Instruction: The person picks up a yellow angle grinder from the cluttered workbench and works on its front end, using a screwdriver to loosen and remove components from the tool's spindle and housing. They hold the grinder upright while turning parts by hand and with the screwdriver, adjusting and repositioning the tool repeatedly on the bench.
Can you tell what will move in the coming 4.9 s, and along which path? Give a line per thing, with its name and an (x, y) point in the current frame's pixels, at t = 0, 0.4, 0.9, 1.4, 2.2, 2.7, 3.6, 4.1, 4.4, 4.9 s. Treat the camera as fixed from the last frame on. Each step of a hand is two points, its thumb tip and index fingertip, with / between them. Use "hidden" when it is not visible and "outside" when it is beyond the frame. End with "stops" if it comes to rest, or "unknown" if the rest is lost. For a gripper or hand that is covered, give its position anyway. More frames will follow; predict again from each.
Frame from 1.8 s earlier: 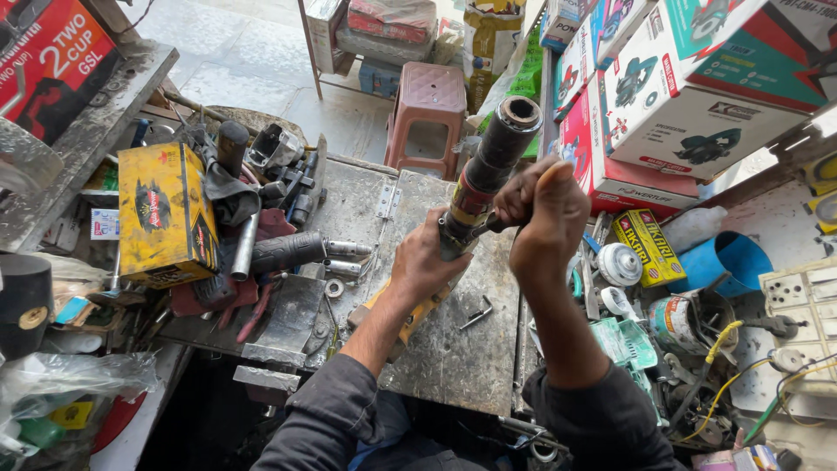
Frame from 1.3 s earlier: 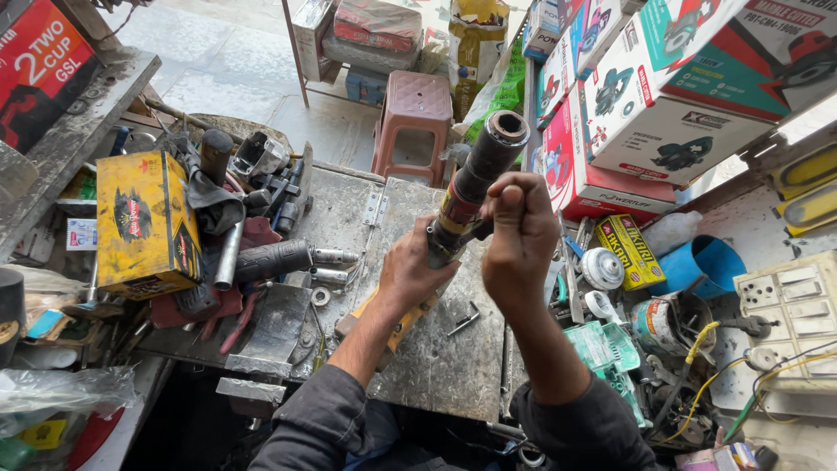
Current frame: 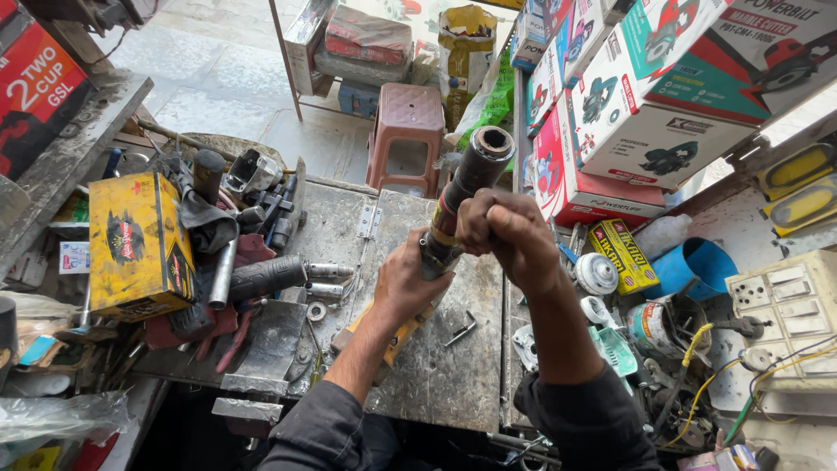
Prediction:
black-handled screwdriver: (464, 246) (458, 245) (458, 247) (467, 222) (464, 224) (470, 216) (477, 237) (466, 238) (464, 238) (456, 245)
right hand: (497, 206)/(482, 234) (507, 177)/(490, 230) (497, 183)/(481, 233) (455, 220)/(473, 180) (469, 224)/(458, 192) (482, 212)/(473, 179) (523, 176)/(511, 211) (531, 180)/(492, 220) (494, 208)/(480, 213) (488, 195)/(476, 233)

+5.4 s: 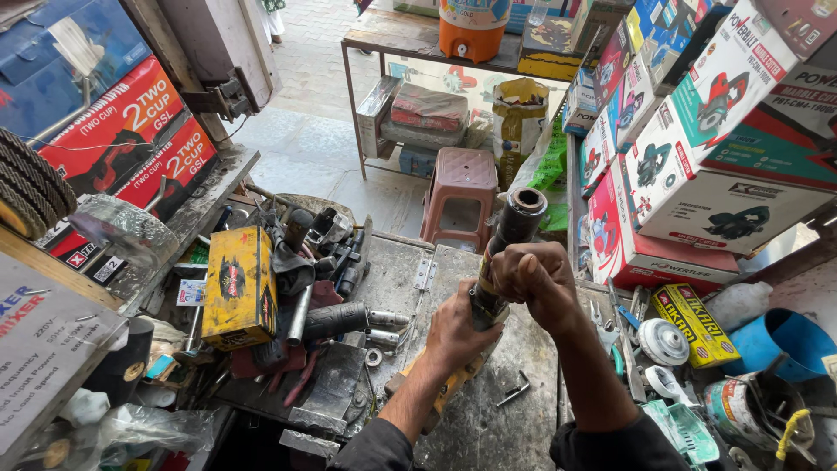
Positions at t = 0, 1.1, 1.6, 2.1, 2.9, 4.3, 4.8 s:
black-handled screwdriver: (504, 301) (529, 292) (531, 291) (532, 290) (527, 298) (531, 286) (533, 293)
right hand: (532, 254)/(518, 288) (535, 281)/(539, 259) (544, 284)/(539, 255) (542, 293)/(536, 256) (535, 294)/(527, 269) (536, 294)/(536, 256) (533, 291)/(533, 263)

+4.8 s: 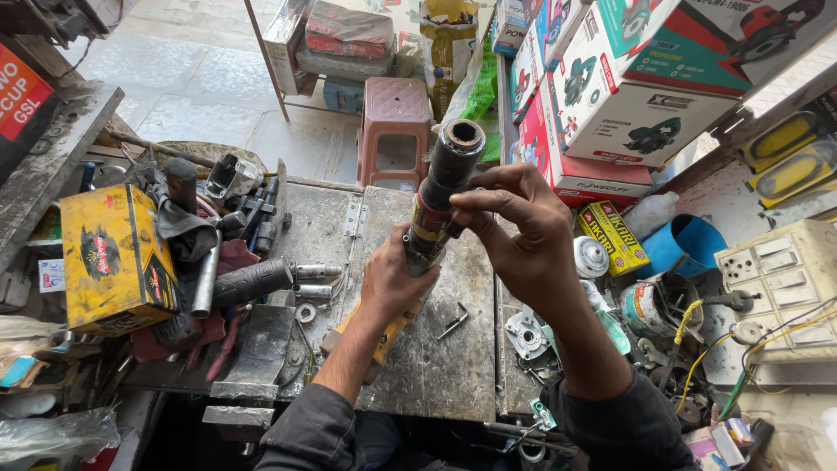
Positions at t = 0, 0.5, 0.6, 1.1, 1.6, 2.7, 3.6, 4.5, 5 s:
black-handled screwdriver: hidden hidden hidden hidden (379, 242) hidden (403, 234) hidden hidden
left hand: (436, 268)/(410, 221) (436, 268)/(410, 220) (436, 268)/(410, 220) (436, 266)/(410, 220) (448, 256)/(416, 226) stops
right hand: (457, 223)/(454, 193) (460, 226)/(452, 190) (456, 231)/(453, 188) (461, 223)/(458, 187) (471, 227)/(465, 191) (476, 216)/(472, 194) (474, 213)/(473, 187) (464, 222)/(460, 192) (462, 221)/(462, 193)

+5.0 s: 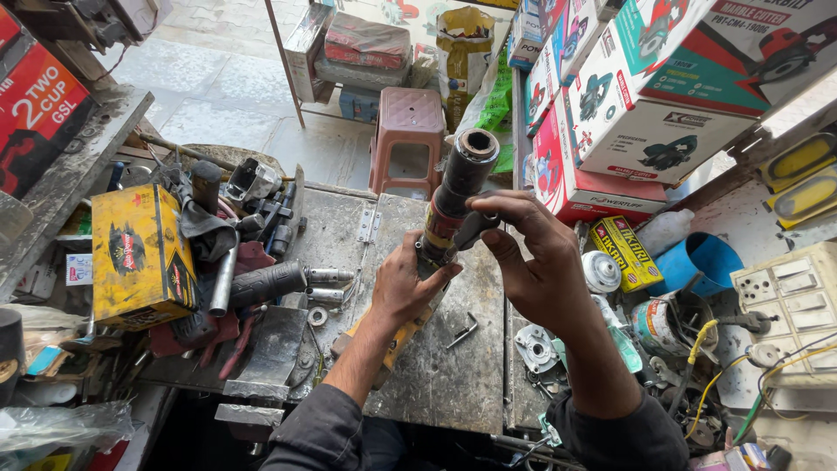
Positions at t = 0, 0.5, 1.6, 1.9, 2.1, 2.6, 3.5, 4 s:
black-handled screwdriver: hidden hidden (530, 237) (502, 303) (492, 330) (477, 328) (477, 328) (487, 309)
small dark screw: hidden hidden hidden hidden hidden (437, 263) (448, 318) (456, 329)
right hand: (478, 232)/(479, 204) (476, 236)/(478, 198) (543, 222)/(558, 197) (502, 273)/(505, 259) (487, 293)/(494, 280) (442, 266)/(456, 258) (452, 315)/(463, 309) (486, 299)/(498, 278)

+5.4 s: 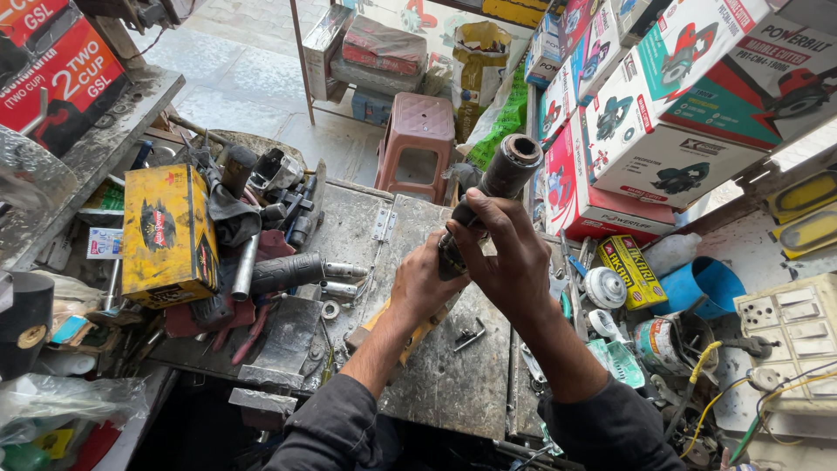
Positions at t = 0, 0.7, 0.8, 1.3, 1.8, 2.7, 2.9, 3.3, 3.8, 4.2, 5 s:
yellow power tool with black barrel: (452, 254) (463, 268) (464, 265) (465, 251) (461, 256) (459, 255) (458, 254) (454, 253) stops
black-handled screwdriver: (460, 220) (472, 210) (474, 207) (474, 210) (463, 216) (457, 217) (464, 226) (462, 213) (470, 222) (467, 213) (463, 218)
left hand: (474, 273)/(446, 228) (468, 228)/(446, 170) (473, 214)/(465, 153) (457, 196)/(464, 175) (456, 194)/(461, 171) (459, 198)/(459, 171) (450, 194)/(434, 182) (456, 192)/(423, 180) (472, 196)/(434, 185) (459, 193)/(425, 178) (469, 195)/(455, 172)
right hand: (453, 226)/(472, 191) (482, 189)/(475, 173) (488, 192)/(478, 168) (500, 184)/(506, 148) (496, 174)/(498, 146) (492, 174)/(501, 138) (494, 182)/(521, 125) (503, 197)/(460, 180) (506, 196)/(461, 184) (513, 196)/(465, 184) (512, 192)/(469, 181)

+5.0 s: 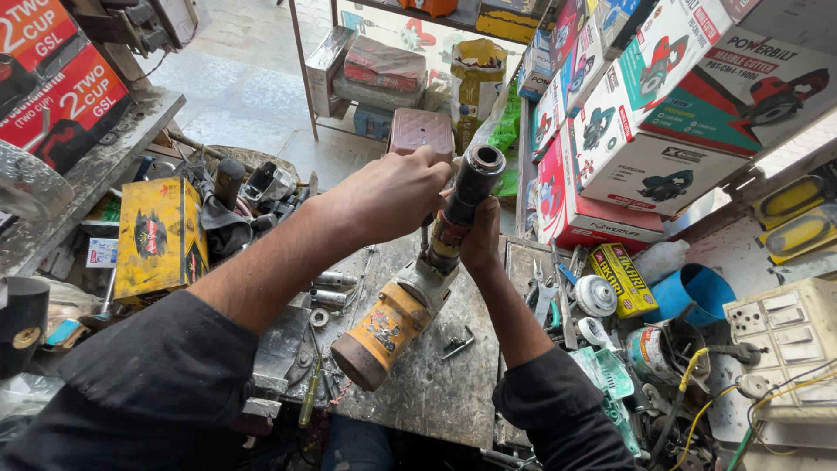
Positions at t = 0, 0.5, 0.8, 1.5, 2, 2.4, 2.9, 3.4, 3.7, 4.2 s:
black-handled screwdriver: (425, 222) (425, 223) (426, 232) hidden hidden hidden (429, 241) (427, 234) hidden hidden
left hand: (449, 204)/(436, 182) (444, 205)/(419, 187) (453, 201)/(446, 174) (449, 205)/(429, 189) (462, 197)/(450, 178) (457, 200)/(446, 177) (458, 204)/(458, 183) (455, 197)/(445, 175) (461, 193)/(444, 178) (454, 200)/(453, 175)

